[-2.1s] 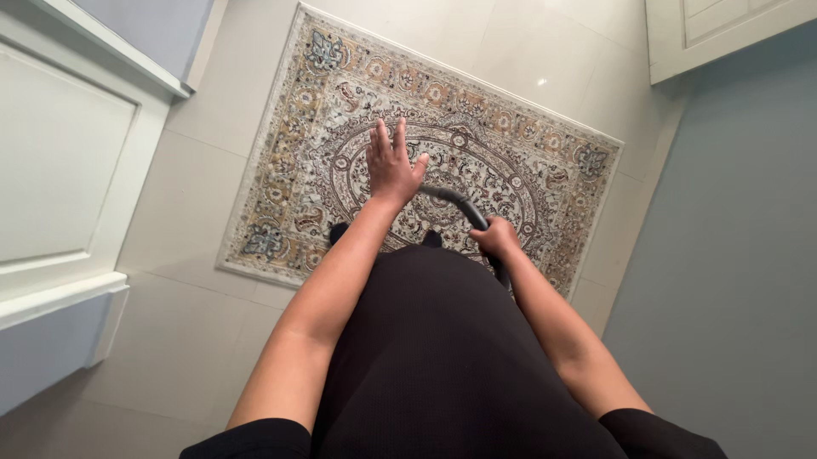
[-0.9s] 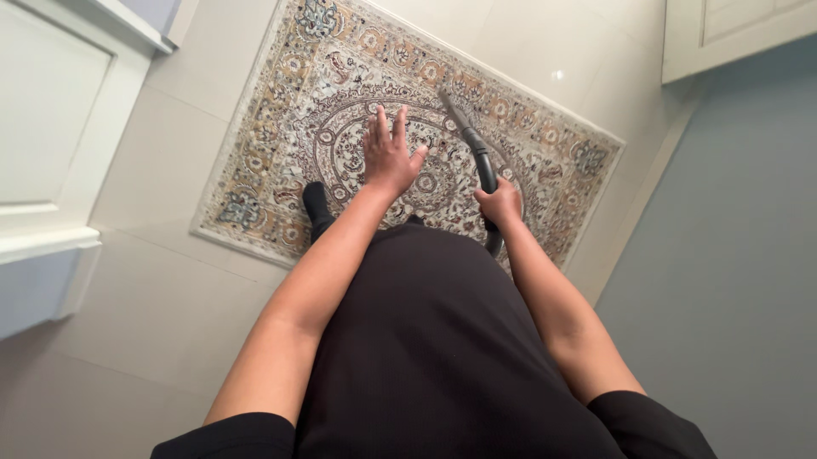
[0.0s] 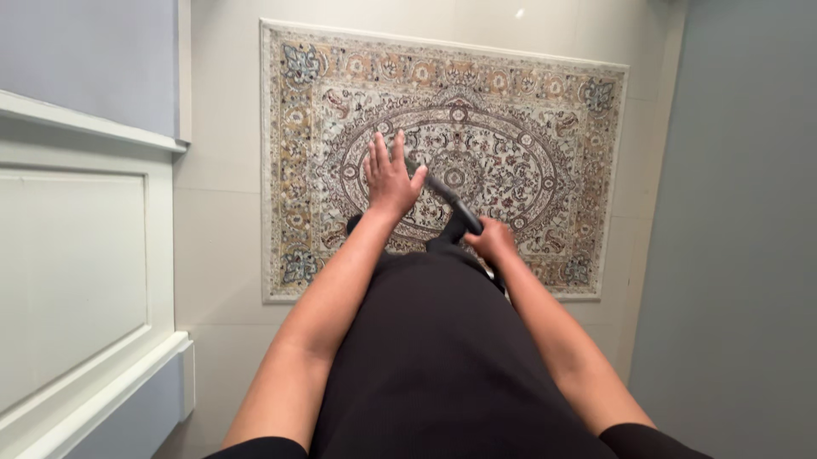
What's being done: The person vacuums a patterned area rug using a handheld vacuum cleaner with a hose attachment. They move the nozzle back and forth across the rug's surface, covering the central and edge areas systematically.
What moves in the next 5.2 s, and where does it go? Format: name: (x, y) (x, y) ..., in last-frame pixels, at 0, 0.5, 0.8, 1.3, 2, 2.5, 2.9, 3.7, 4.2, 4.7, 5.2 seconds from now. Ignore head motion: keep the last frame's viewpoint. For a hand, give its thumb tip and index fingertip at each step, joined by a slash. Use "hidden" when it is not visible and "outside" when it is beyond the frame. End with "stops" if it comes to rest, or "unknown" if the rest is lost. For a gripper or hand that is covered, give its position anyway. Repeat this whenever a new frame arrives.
black vacuum hose wand with nozzle: (454, 203) (484, 177) (463, 202) (495, 164) (481, 171) (469, 190) (432, 215) (424, 244) (496, 229) (521, 256) (575, 235)
left hand: (425, 168)/(398, 131) (428, 171)/(398, 138) (438, 166)/(408, 136) (447, 177)/(411, 155) (434, 202)/(394, 186) (426, 199)/(385, 183) (366, 214)/(328, 198) (366, 245)/(330, 223) (424, 253)/(390, 236) (495, 243)/(461, 221) (540, 208)/(513, 183)
right hand: (467, 238)/(475, 229) (493, 223)/(503, 218) (486, 233)/(489, 220) (513, 205)/(521, 195) (499, 214)/(508, 204) (492, 224)/(497, 211) (458, 248)/(464, 231) (446, 283)/(456, 265) (508, 270)/(519, 259) (545, 292)/(548, 282) (576, 275)/(581, 275)

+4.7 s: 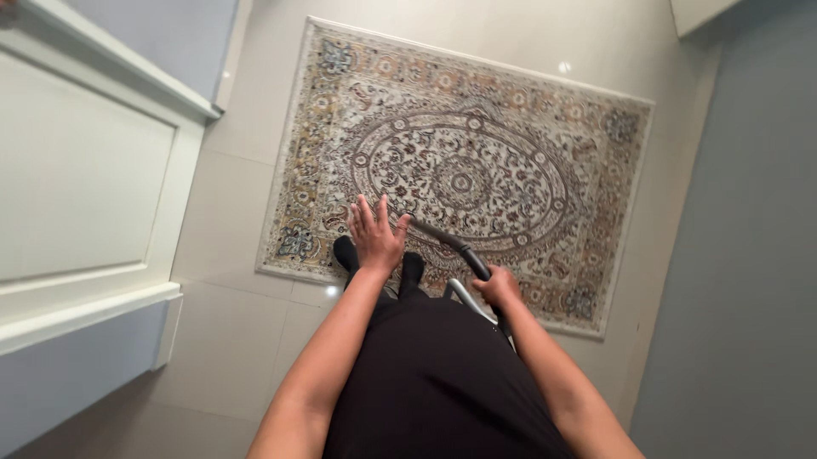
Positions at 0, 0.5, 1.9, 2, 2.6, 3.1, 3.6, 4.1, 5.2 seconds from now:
black vacuum hose wand with nozzle: (457, 245) (516, 233) (635, 274) (638, 270) (679, 319) (668, 292) (686, 339) (674, 276) (693, 327)
left hand: (407, 217)/(381, 195) (458, 192)/(439, 167) (597, 208)/(585, 178) (606, 209)/(591, 178) (671, 238)/(663, 205) (717, 236)/(707, 204) (744, 231)/(733, 200) (711, 224)/(698, 193) (674, 275)/(648, 245)
right hand: (473, 283)/(482, 275) (510, 271)/(518, 274) (612, 306)/(616, 314) (617, 303)/(621, 310) (648, 340)/(648, 348) (654, 325)/(653, 331) (658, 352)/(662, 364) (659, 322)/(667, 327) (684, 368)/(688, 373)

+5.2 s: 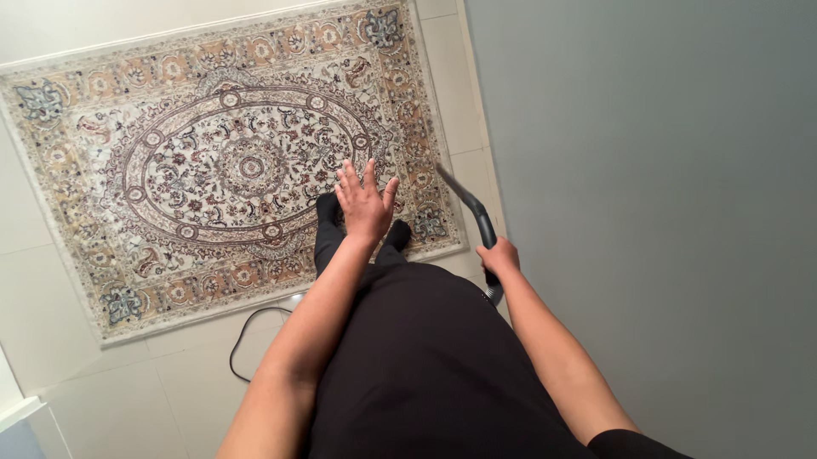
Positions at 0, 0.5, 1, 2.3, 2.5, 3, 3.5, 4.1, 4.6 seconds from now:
black vacuum hose wand with nozzle: (476, 207) (483, 204) (480, 193) (469, 90) (460, 38) (458, 45) (454, 47) (454, 63) (385, 109)
left hand: (395, 180)/(368, 160) (402, 169)/(377, 147) (397, 139)/(374, 115) (339, 35)/(313, 17) (342, 29)/(311, 13) (338, 38)/(305, 28) (330, 65)/(296, 51) (324, 97)/(290, 84) (265, 158)/(234, 152)
right hand: (480, 249)/(487, 251) (481, 243)/(491, 248) (477, 231)/(490, 235) (470, 117)/(480, 123) (464, 83)/(480, 81) (465, 78)/(482, 81) (455, 82)/(474, 84) (456, 98)/(467, 110) (401, 139)/(414, 137)

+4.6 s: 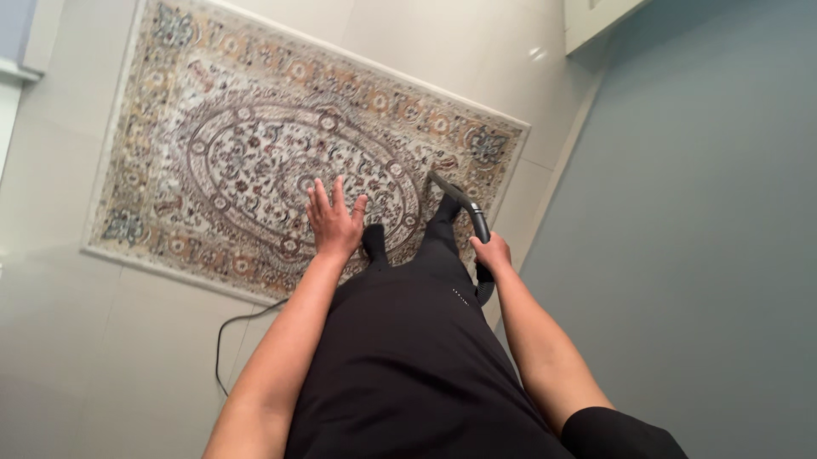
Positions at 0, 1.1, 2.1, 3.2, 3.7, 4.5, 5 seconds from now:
black vacuum hose wand with nozzle: (471, 207) (435, 305) (344, 300) (203, 308) (216, 280) (135, 287) (71, 308)
left hand: (364, 198)/(337, 176) (356, 297)/(331, 273) (207, 313)/(183, 294) (105, 364)/(82, 359) (104, 375)/(80, 374) outside outside
right hand: (471, 239)/(480, 242) (444, 344)/(453, 337) (349, 335)/(368, 321) (228, 340)/(240, 325) (235, 315)/(250, 298) (154, 325)/(169, 306) (102, 330)/(118, 314)

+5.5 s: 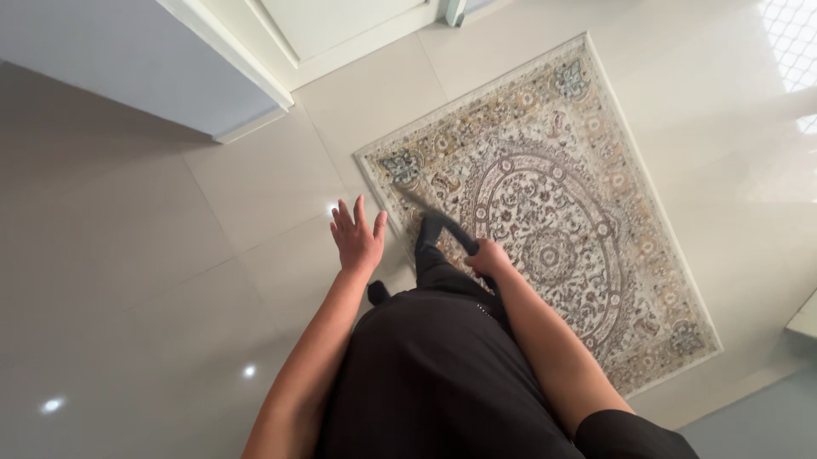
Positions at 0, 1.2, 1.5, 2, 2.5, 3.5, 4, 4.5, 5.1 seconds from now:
black vacuum hose wand with nozzle: (447, 223) (424, 91) (432, 61) (427, 59) (459, 62) (475, 20) outside outside outside
left hand: (383, 216)/(358, 197) (353, 30)/(328, 2) (343, 1)/outside outside outside outside outside outside outside
right hand: (468, 261)/(474, 254) (435, 133)/(445, 131) (428, 108)/(442, 107) (435, 104)/(445, 98) (479, 103)/(485, 101) (478, 62)/(487, 63) (513, 21)/(523, 26) outside (557, 21)/(562, 27)

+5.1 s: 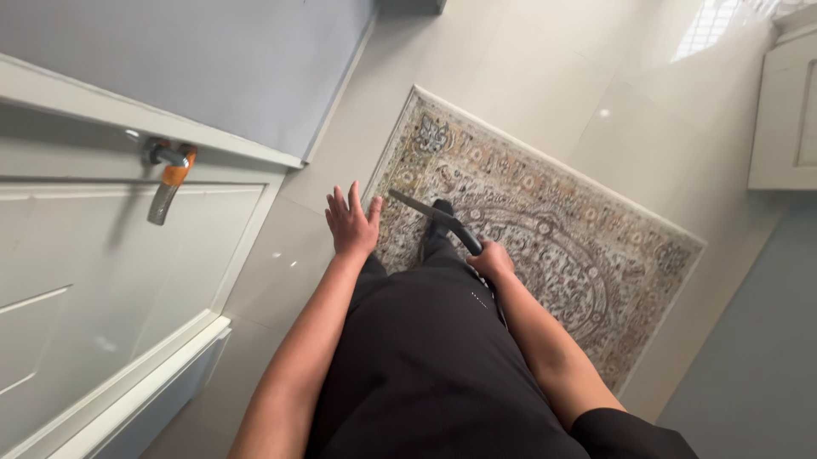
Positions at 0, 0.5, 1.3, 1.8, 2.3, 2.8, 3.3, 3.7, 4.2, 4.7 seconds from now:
black vacuum hose wand with nozzle: (448, 221) (492, 183) (520, 205) (518, 225) (533, 247) (535, 280) (466, 271) (498, 277) (481, 276) (578, 298)
left hand: (379, 202)/(353, 183) (404, 204)/(374, 189) (421, 197)/(394, 175) (440, 187)/(415, 163) (461, 207)/(437, 181) (426, 260)/(401, 236) (395, 278)/(370, 255) (398, 274)/(377, 250) (440, 251)/(419, 224) (520, 279)/(497, 250)
right hand: (469, 259)/(476, 252) (500, 224)/(506, 218) (519, 248)/(525, 243) (516, 270)/(525, 266) (529, 286)/(535, 280) (529, 324)/(538, 321) (486, 323)/(496, 306) (495, 319)/(508, 311) (497, 328)/(504, 314) (573, 345)/(578, 341)

